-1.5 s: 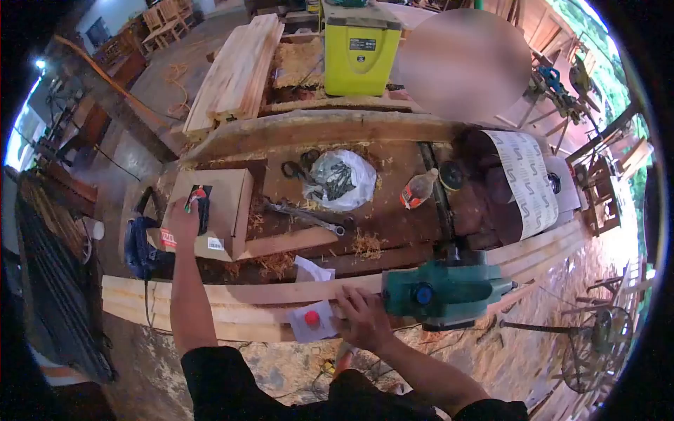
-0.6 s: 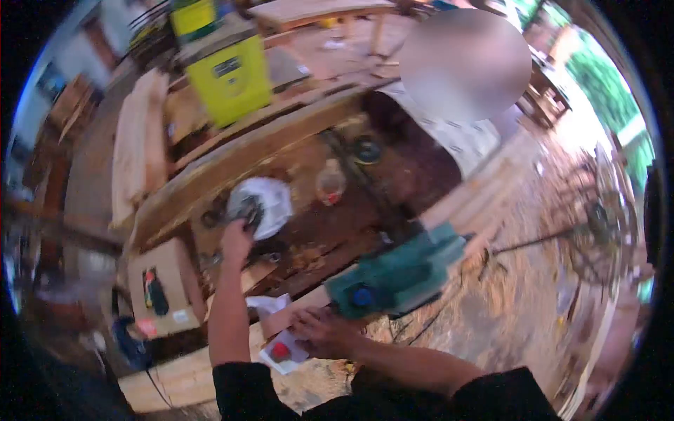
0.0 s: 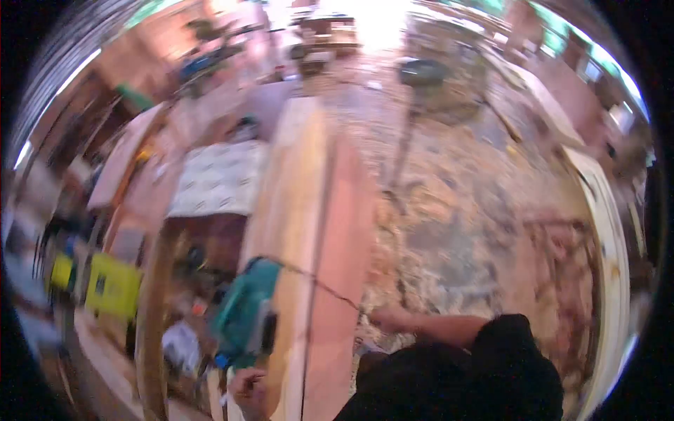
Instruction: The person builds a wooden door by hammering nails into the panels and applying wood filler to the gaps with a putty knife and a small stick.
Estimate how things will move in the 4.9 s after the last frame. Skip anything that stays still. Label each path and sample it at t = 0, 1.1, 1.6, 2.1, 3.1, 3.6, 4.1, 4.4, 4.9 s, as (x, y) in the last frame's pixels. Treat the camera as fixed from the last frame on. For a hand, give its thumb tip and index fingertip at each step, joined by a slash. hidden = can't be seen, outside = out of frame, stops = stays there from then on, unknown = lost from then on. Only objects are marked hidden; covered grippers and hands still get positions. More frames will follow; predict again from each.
claw hammer with orange and black handle: hidden (585, 185) (585, 185) (585, 185) (585, 188) (586, 188) (602, 232) (597, 237) (592, 232)
yellow-orange cup of nails: hidden (617, 271) (617, 271) (617, 271) (617, 266) (602, 210) stops
left hand: (260, 383)/(254, 372) (560, 246)/(557, 245) (592, 208)/(592, 211) (564, 211)/(561, 212) (588, 180)/(588, 174) (588, 179)/(585, 176) (599, 198)/(598, 200) (605, 209)/(605, 210) (607, 210)/(606, 210)
right hand: (377, 328)/(373, 322) (547, 300)/(545, 304) (595, 254)/(596, 254) (601, 253)/(606, 248) (618, 257)/(622, 260) (603, 203)/(609, 204) (604, 214)/(604, 218) (600, 223)/(600, 226) (594, 218)/(596, 223)

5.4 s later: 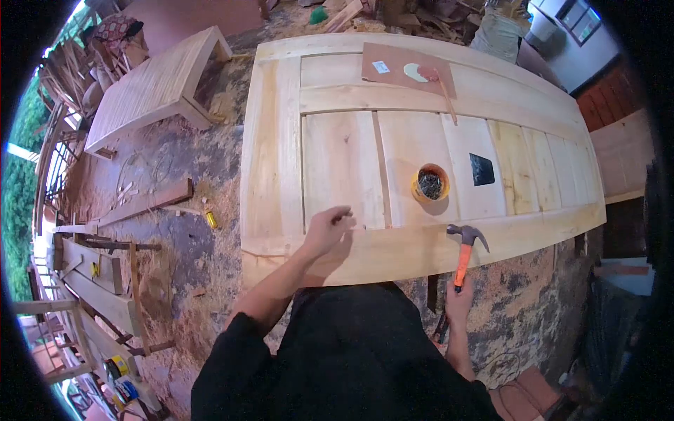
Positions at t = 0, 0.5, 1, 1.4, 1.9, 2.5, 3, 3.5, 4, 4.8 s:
claw hammer with orange and black handle: (462, 267) (395, 263) (386, 266) (388, 263) (394, 269) (387, 259) (386, 260) (445, 264) (437, 253) (423, 162)
left hand: (348, 217)/(350, 212) (347, 236)/(346, 232) (347, 238)/(345, 233) (348, 238)/(345, 233) (344, 254)/(329, 233) (347, 254)/(329, 230) (345, 255)/(329, 236) (426, 189)/(428, 181) (437, 184)/(435, 182) (332, 101)/(332, 98)
right hand: (450, 283)/(457, 276) (391, 284)/(397, 276) (383, 282)/(392, 280) (386, 280)/(395, 278) (382, 281)/(390, 274) (382, 275)/(391, 273) (381, 277)/(392, 275) (441, 278)/(446, 274) (442, 263)/(447, 260) (422, 170)/(423, 173)

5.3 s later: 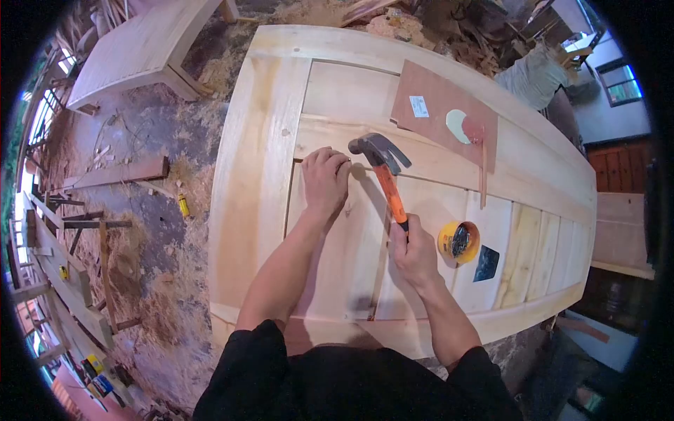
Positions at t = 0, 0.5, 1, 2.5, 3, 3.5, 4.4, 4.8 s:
claw hammer with orange and black handle: (393, 197) (388, 195) (415, 179) (384, 194) (473, 311) (466, 309) (470, 311) (467, 319)
yellow-orange cup of nails: (458, 241) (458, 241) (458, 241) (458, 241) (467, 244) (381, 253) (332, 264) (332, 264)
left hand: (349, 165)/(345, 159) (347, 164)/(345, 159) (317, 168)/(318, 161) (321, 165)/(322, 158) (445, 261)/(458, 246) (377, 276)/(375, 274) (341, 266)/(340, 260) (395, 344)/(396, 337)
right hand: (394, 227)/(400, 223) (396, 221)/(402, 219) (404, 210)/(409, 211) (386, 219)/(396, 221) (455, 325)/(455, 328) (455, 327)/(454, 325) (456, 325)/(455, 327) (455, 333)/(454, 335)

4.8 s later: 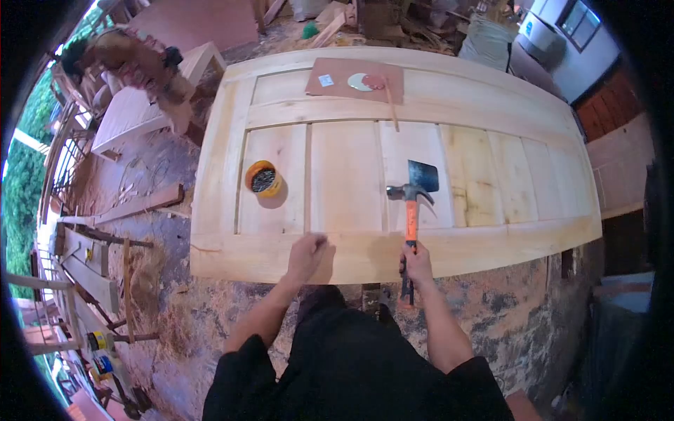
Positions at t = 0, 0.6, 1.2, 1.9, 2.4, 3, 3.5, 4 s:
claw hammer with orange and black handle: (411, 226) (416, 264) (383, 264) (380, 265) (379, 268) (397, 274) (394, 259) (405, 256)
left hand: (322, 243)/(323, 237) (346, 239)/(345, 235) (348, 236)/(347, 231) (347, 237)/(346, 230) (348, 240)/(348, 231) (332, 241)/(333, 229) (313, 245)/(302, 226) (317, 245)/(309, 230)
right hand: (403, 245)/(404, 250) (406, 288)/(411, 281) (384, 285)/(392, 276) (382, 284)/(390, 280) (382, 284)/(390, 279) (388, 287)/(395, 276) (393, 280)/(397, 283) (402, 275)/(398, 283)

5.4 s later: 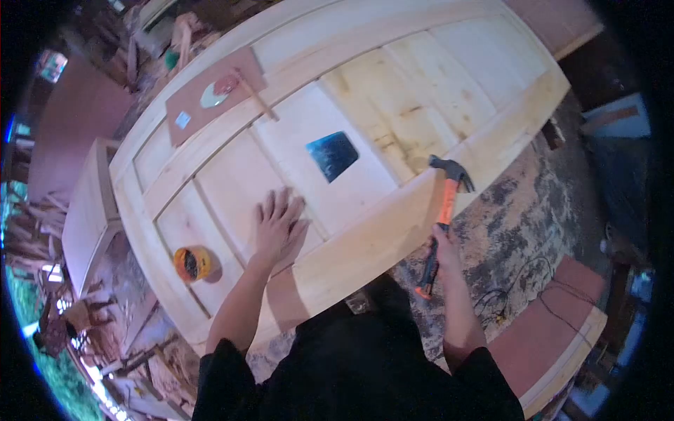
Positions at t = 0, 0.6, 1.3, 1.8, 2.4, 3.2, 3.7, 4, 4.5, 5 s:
claw hammer with orange and black handle: (445, 210) (443, 200) (416, 204) (416, 204) (440, 186) (323, 293) (328, 320) (328, 316) (334, 290) (379, 236)
left hand: (304, 223)/(298, 198) (263, 301)/(252, 281) (259, 305)/(245, 293) (256, 301)/(246, 301) (291, 291)/(267, 267) (293, 288)/(260, 266) (291, 289)/(260, 267) (275, 282)/(253, 267) (191, 265)/(184, 259) (202, 261)/(198, 260)
right hand: (434, 225)/(434, 228) (435, 213)/(436, 215) (307, 264)/(302, 237) (317, 255)/(317, 228) (439, 186)/(442, 185) (341, 303)/(343, 287) (332, 318)/(333, 300) (326, 307)/(332, 295) (346, 297)/(357, 291) (390, 246)/(398, 240)

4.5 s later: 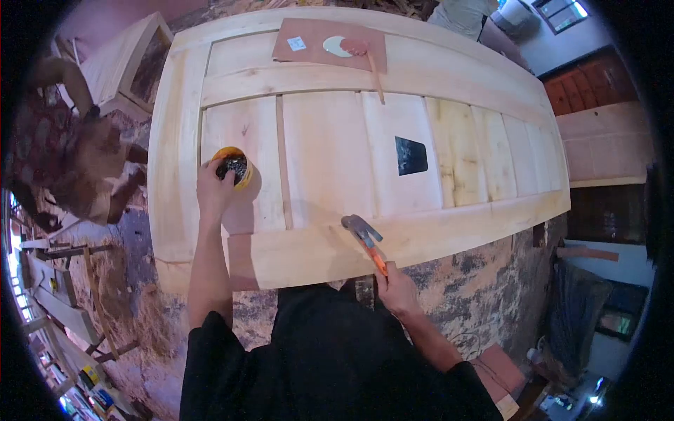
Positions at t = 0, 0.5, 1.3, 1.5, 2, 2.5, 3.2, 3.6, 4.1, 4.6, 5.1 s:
claw hammer with orange and black handle: (378, 260) (428, 233) (463, 197) (467, 141) (382, 80) (361, 77) (373, 69) (371, 76) (350, 67) (438, 115) (473, 147)
yellow-orange cup of nails: (232, 168) (232, 168) (232, 168) (232, 168) (232, 168) (232, 168) (232, 168) (232, 168) (232, 168) (232, 168) (255, 175)
left hand: (231, 172)/(223, 161) (248, 174)/(242, 171) (323, 128)/(320, 122) (328, 93)/(326, 90) (319, 86)/(317, 82) (319, 86)/(317, 83) (316, 102)/(306, 101) (314, 103)/(307, 103) (314, 105)/(308, 103) (323, 104)/(318, 99) (254, 162)/(246, 152)
right hand: (377, 272)/(386, 271) (425, 246)/(429, 246) (455, 215)/(454, 213) (457, 165)/(454, 166) (393, 110)/(395, 107) (374, 101)/(381, 102) (374, 97)/(378, 95) (375, 103)/(379, 104) (364, 93)/(372, 94) (440, 138)/(441, 142) (427, 165)/(433, 139)

